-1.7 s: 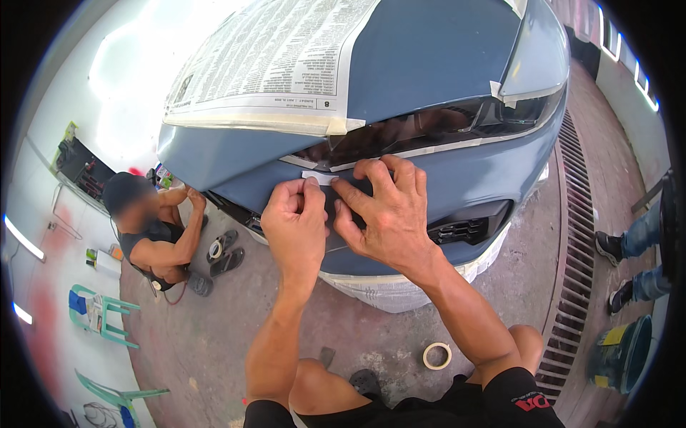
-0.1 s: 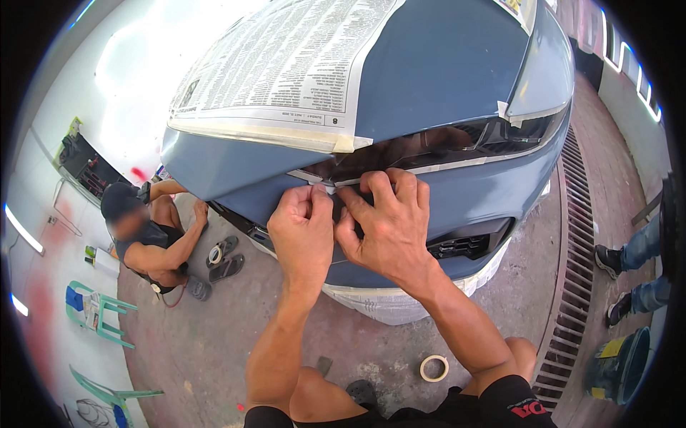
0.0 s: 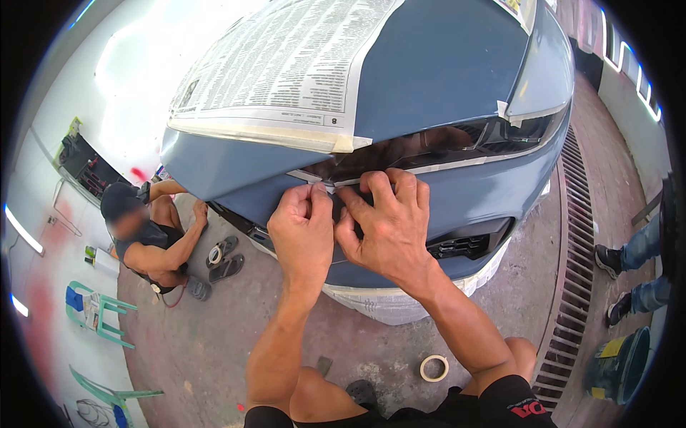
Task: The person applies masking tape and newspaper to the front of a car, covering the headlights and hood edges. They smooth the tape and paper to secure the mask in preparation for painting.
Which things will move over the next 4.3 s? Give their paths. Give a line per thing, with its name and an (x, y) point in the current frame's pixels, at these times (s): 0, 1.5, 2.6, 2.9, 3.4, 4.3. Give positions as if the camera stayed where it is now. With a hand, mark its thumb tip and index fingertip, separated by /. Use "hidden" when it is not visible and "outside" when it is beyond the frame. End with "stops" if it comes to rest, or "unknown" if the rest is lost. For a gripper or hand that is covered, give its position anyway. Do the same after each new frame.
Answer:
metal putty knife: (323, 366) (323, 366) (323, 366) (323, 366) (269, 344) (312, 203)
left hand: (319, 187)/(320, 193) (337, 188)/(323, 182) (302, 304)/(297, 304) (320, 377)/(301, 367) (277, 364)/(267, 352) (271, 239)/(289, 207)
right hand: (350, 214)/(352, 195) (362, 203)/(350, 180) (374, 177)/(376, 162) (409, 227)/(409, 221) (417, 327)/(425, 318) (420, 340)/(423, 325)

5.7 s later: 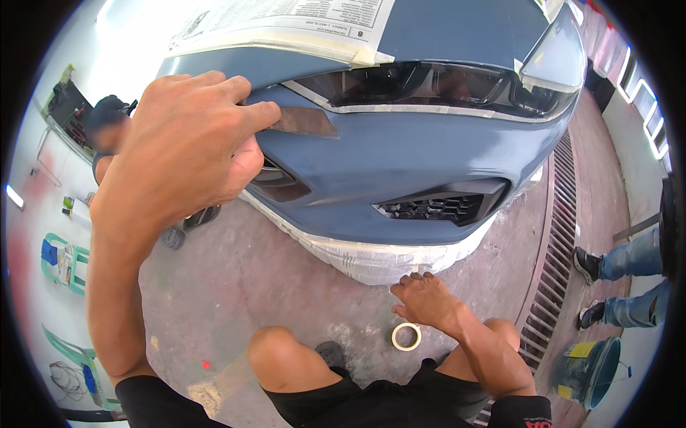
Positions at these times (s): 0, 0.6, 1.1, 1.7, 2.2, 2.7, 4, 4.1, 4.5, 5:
roll of masking tape: (406, 337) (406, 337) (406, 337) (406, 337) (406, 337) (387, 337) (369, 345) (360, 346) (370, 321) (441, 306)
metal putty knife: (295, 121) (250, 110) (237, 276) hidden hidden hidden hidden hidden (261, 357) (261, 357)
left hand: (231, 138)/(259, 113) (200, 139)/(228, 108) (234, 292)/(234, 277) (270, 307)/(269, 304) (295, 269)/(285, 262) (391, 356)/(377, 344) (388, 344)/(379, 341) (376, 339)/(366, 337) (378, 321)/(374, 319) (444, 316)/(444, 307)
right hand: (397, 311)/(400, 294) (391, 296)/(396, 284) (323, 114)/(353, 121) (358, 212)/(387, 223) (479, 266)/(491, 239) (548, 193)/(555, 169) (574, 101)/(572, 84) (576, 101)/(573, 85) (581, 115)/(578, 100) (593, 244)/(588, 236)

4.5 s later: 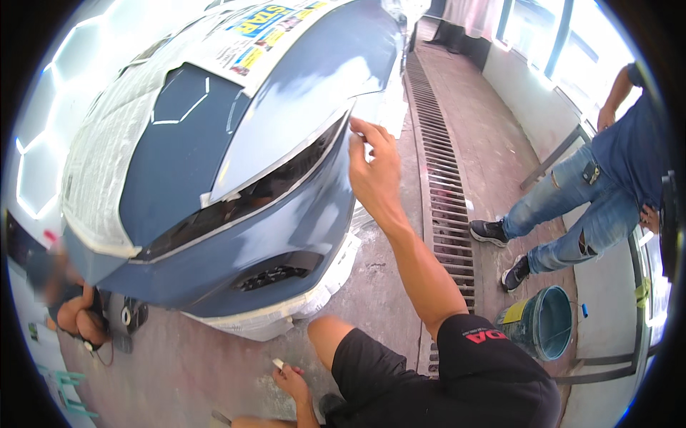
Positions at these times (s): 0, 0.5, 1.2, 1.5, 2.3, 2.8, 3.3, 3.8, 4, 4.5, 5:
roll of masking tape: (281, 366) (307, 348) (293, 291) (283, 280) (294, 274) (198, 274) (217, 253) (216, 253) (214, 250) (214, 252) (217, 256)
left hand: (285, 365)/(284, 364) (309, 355)/(309, 347) (300, 318)/(298, 297) (293, 312)/(289, 286) (303, 303)/(300, 272) (223, 274)/(210, 253) (230, 240)/(223, 246) (227, 237)/(221, 247) (226, 235)/(221, 243) (229, 233)/(225, 241) (219, 211)/(212, 226)
right hand: (358, 140)/(355, 124) (426, 255)/(423, 246) (309, 317)/(310, 261) (301, 309)/(298, 261) (321, 265)/(324, 265) (359, 127)/(356, 127) (344, 111)/(340, 110) (341, 109)/(344, 106) (350, 108)/(354, 107) (335, 118)/(341, 110) (267, 173)/(301, 142)

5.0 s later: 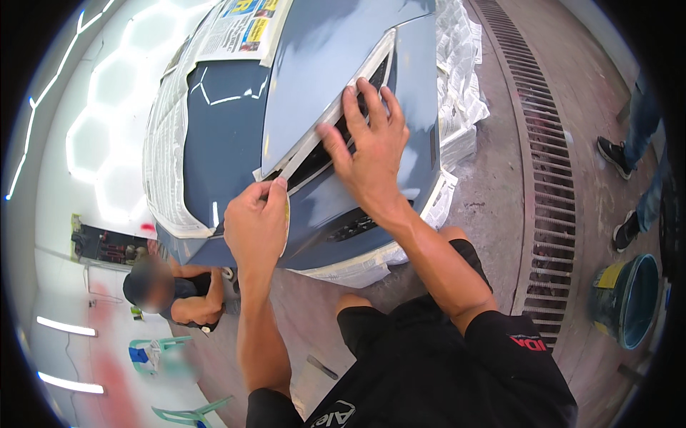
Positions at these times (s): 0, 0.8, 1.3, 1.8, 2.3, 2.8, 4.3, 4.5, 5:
roll of masking tape: (284, 223) (264, 208) (270, 200) (277, 236) (298, 311) (317, 254) (270, 234) (266, 231) (265, 229)
left hand: (280, 180)/(280, 194) (268, 190)/(266, 197) (270, 183)/(268, 191) (296, 233)/(287, 226) (300, 318)/(298, 312) (330, 269)/(307, 234) (304, 221)/(295, 221) (300, 218)/(291, 217) (298, 215)/(290, 216)
right hand: (321, 131)/(347, 91) (288, 165)/(338, 109) (280, 175)/(341, 107) (273, 180)/(334, 111) (358, 77)/(379, 45) (370, 229)/(357, 194) (375, 90)/(378, 84) (379, 88)/(385, 82) (365, 107)/(373, 91)

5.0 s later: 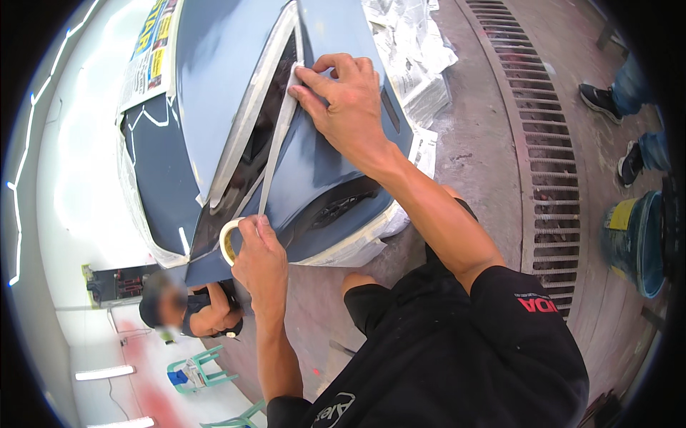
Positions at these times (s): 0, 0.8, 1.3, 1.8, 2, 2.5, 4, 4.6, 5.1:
roll of masking tape: (234, 242) (230, 240) (231, 241) (278, 280) (296, 299) (291, 285) (232, 240) (227, 234) (226, 248)
left hand: (260, 221)/(255, 222) (250, 204)/(247, 210) (242, 207)/(240, 212) (300, 275)/(295, 271) (308, 300)/(306, 295) (301, 294)/(296, 289) (261, 218)/(253, 218) (254, 214)/(246, 214) (257, 232)/(237, 217)
right hand: (293, 93)/(297, 73) (256, 194)/(262, 189) (249, 196)/(258, 191) (248, 195)/(263, 184) (265, 166)/(281, 148) (273, 108)/(301, 72) (299, 61)/(298, 54) (301, 70)/(302, 57) (293, 79)/(301, 56)

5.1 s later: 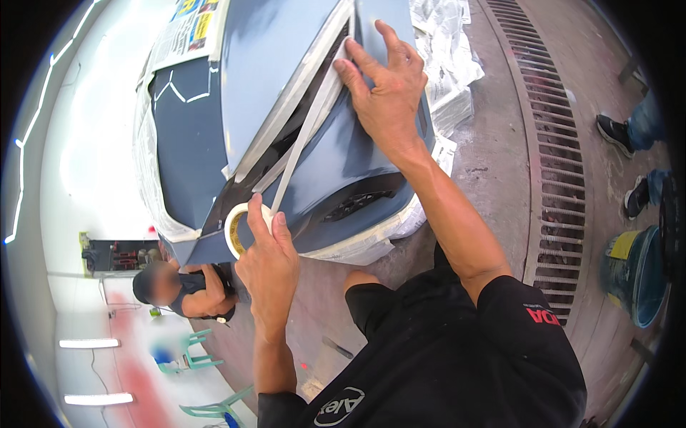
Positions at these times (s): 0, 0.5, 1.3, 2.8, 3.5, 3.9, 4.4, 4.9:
roll of masking tape: (242, 229) (236, 226) (243, 226) (254, 196) (254, 197) (305, 251) (285, 223) (305, 192)
left hand: (277, 216)/(257, 198) (257, 199)/(250, 203) (277, 211)/(269, 207) (294, 163)/(282, 164) (291, 157)/(285, 165) (333, 259)/(324, 251) (297, 237)/(291, 221) (315, 207)/(279, 157)
right hand: (334, 68)/(345, 47) (311, 117)/(328, 83) (252, 188)/(308, 116) (323, 116)/(324, 109) (289, 149)/(310, 132) (290, 144)/(314, 109) (336, 83)/(344, 55) (345, 164)/(329, 136)

